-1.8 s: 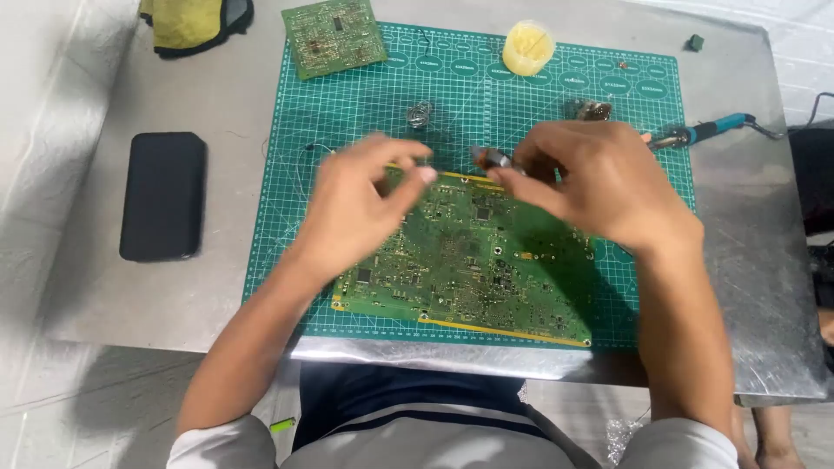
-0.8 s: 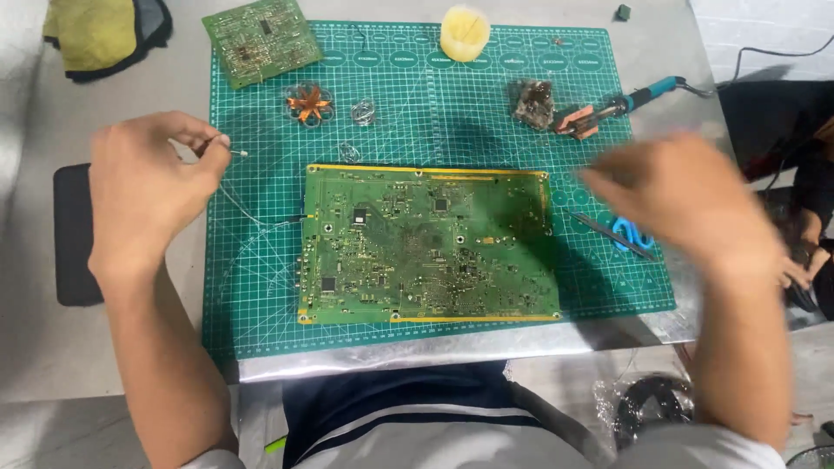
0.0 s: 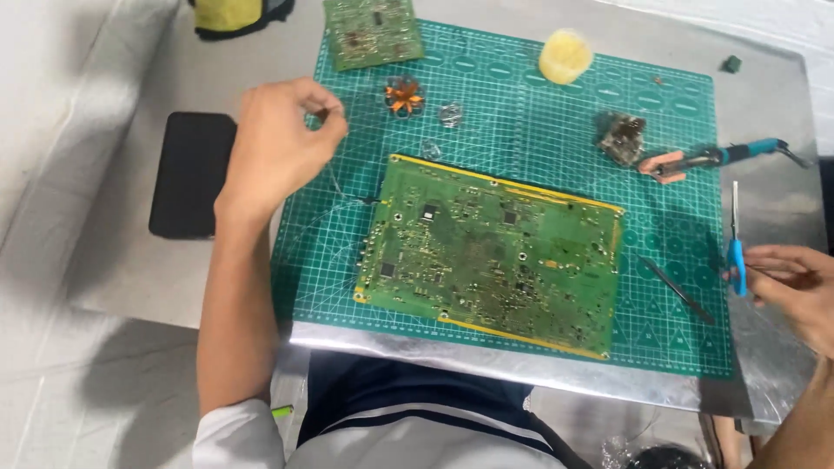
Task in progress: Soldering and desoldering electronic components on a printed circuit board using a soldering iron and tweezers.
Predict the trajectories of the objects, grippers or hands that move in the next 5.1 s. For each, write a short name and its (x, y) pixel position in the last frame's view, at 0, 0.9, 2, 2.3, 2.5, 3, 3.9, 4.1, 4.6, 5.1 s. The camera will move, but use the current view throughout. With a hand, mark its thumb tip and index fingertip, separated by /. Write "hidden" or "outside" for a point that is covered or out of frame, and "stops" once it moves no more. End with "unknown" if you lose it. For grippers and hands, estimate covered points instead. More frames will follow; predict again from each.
blue-handled scissors: (736, 248) (399, 151) (728, 305) stops
white cable with connector: (332, 176) (334, 179) (349, 156) stops
thin yellow wire piece: hidden hidden hidden (539, 386) (541, 375) (518, 256) (555, 254) (548, 258) (546, 259) (555, 258)
left hand: (340, 113)/(342, 119) (346, 106)/(354, 112) (514, 362)/(536, 347) (514, 386)/(531, 382) (500, 361)/(515, 371) (508, 256)/(515, 258) (545, 252)/(544, 252) (533, 254)/(545, 259) (525, 257)/(536, 259) (541, 262)/(553, 257)
right hand: (740, 274)/(747, 248) (410, 170)/(400, 161) (644, 381)/(628, 338) (539, 409)/(539, 387) (547, 388)/(545, 379) (607, 288)/(599, 286) (558, 262)/(568, 258) (556, 270)/(559, 266) (576, 276)/(584, 269) (564, 266)/(562, 269)

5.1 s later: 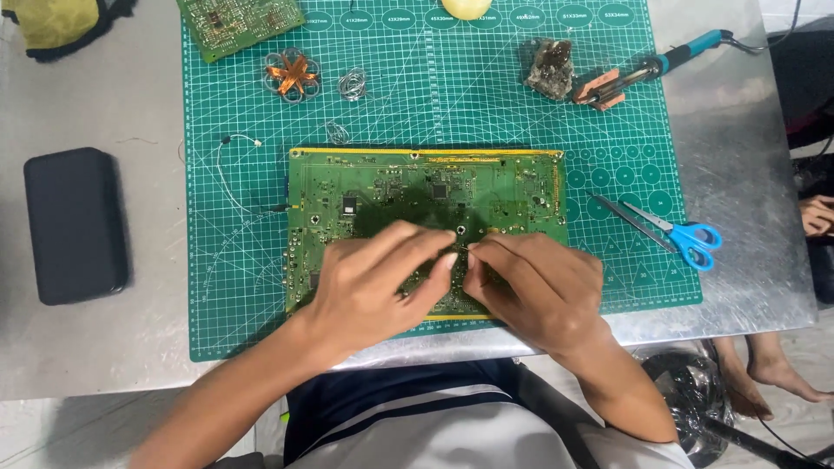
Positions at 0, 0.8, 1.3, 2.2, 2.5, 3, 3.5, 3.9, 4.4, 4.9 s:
thin yellow wire piece: (461, 246) (456, 251) (451, 245) (458, 249) (461, 250) (458, 245) (458, 235) (454, 232) stops
left hand: (446, 255)/(456, 248) (426, 251)/(442, 257) (418, 247)/(435, 254) (442, 252)/(452, 253) (448, 256)/(455, 257) (433, 254)/(445, 259) (437, 242)/(437, 237) (432, 236)/(428, 232) (428, 234)/(422, 233) (431, 232)/(422, 240)
right hand: (475, 251)/(472, 256) (487, 244)/(489, 250) (467, 250)/(470, 246) (459, 251)/(465, 245) (469, 251)/(468, 255) (463, 255)/(468, 246) (473, 239)/(477, 244) (465, 243)/(472, 247) (505, 241)/(509, 243) (517, 235)/(520, 237)

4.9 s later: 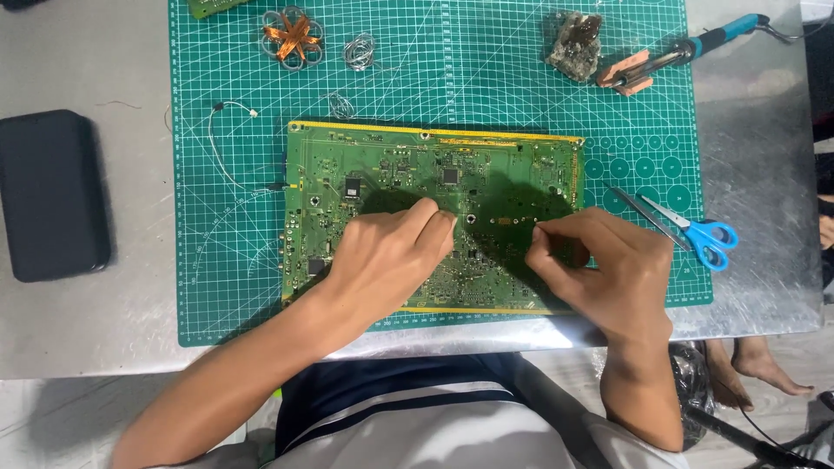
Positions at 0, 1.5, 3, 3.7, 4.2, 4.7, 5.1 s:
teal soldering iron: (695, 47) (695, 47) (695, 47) (695, 47) (695, 47) (765, 31) (578, 131)
thin yellow wire piece: (469, 219) (485, 246) (470, 229) (473, 228) (443, 205) (442, 208) (433, 205)
left hand: (442, 222)/(432, 231) (459, 244)/(472, 257) (449, 230)/(457, 246) (443, 223)/(451, 235) (427, 198)/(427, 207) (434, 205)/(428, 212) (428, 200)/(423, 204)
right hand: (535, 230)/(538, 232) (502, 244)/(505, 247) (574, 230)/(577, 215) (509, 237)/(514, 229) (747, 14)/(726, 67) (825, 25)/(808, 27) (646, 95)/(615, 111)

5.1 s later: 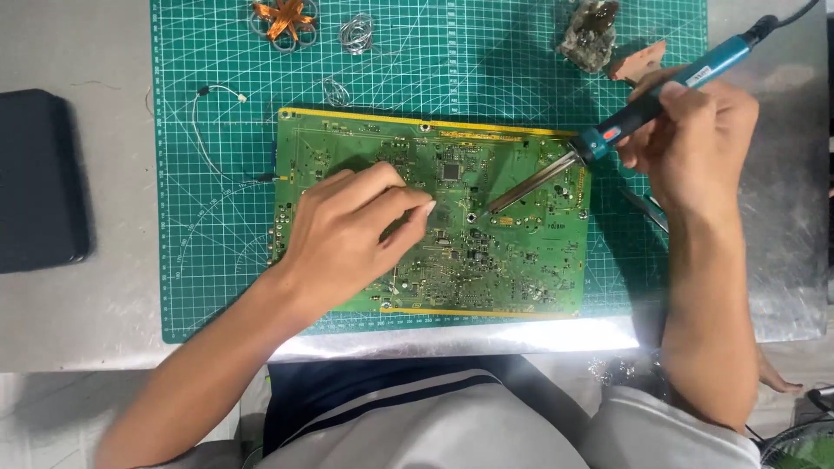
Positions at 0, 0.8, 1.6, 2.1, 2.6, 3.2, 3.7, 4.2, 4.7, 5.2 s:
teal soldering iron: (602, 137) (629, 142) (637, 139) (636, 135) (634, 136) (625, 140) (635, 158) (641, 158) hidden hidden
thin yellow wire piece: (434, 205) (438, 207) (444, 207) (444, 211) (442, 212) (440, 213) (446, 232) (380, 183) (377, 178) (374, 178)
left hand: (429, 199)/(423, 204) (431, 202)/(429, 206) (440, 203)/(437, 207) (439, 210)/(437, 217) (436, 212)/(431, 222) (434, 210)/(430, 223) (441, 224)/(436, 234) (444, 239)/(438, 252) (447, 240)/(440, 251) (446, 236)/(441, 246)
right hand: (667, 91)/(631, 108) (662, 89)/(628, 110) (662, 91)/(625, 108) (671, 90)/(634, 113) (669, 94)/(634, 116) (677, 91)/(637, 103) (689, 106)/(650, 122) (685, 104)/(647, 120) (696, 106)/(657, 116) (699, 107)/(660, 118)

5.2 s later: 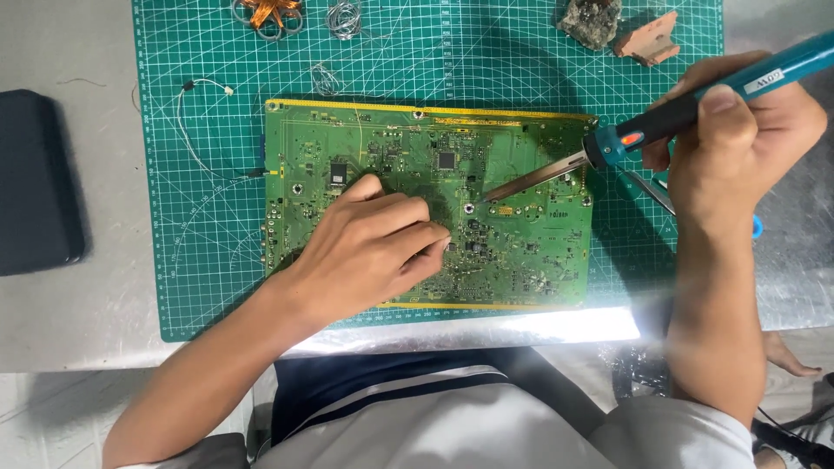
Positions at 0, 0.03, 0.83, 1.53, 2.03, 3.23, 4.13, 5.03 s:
left hand: (441, 227)/(437, 238) (441, 227)/(436, 237) (438, 221)/(437, 231) (442, 227)/(428, 247) (444, 231)/(432, 247) (437, 229)/(422, 252) (441, 229)/(436, 243) (445, 232)/(431, 252)
right hand: (712, 81)/(669, 95) (713, 80)/(669, 95) (715, 80)/(673, 91) (720, 75)/(673, 90) (717, 81)/(677, 93) (707, 82)/(664, 94) (726, 83)/(688, 92) (712, 86)/(673, 99)

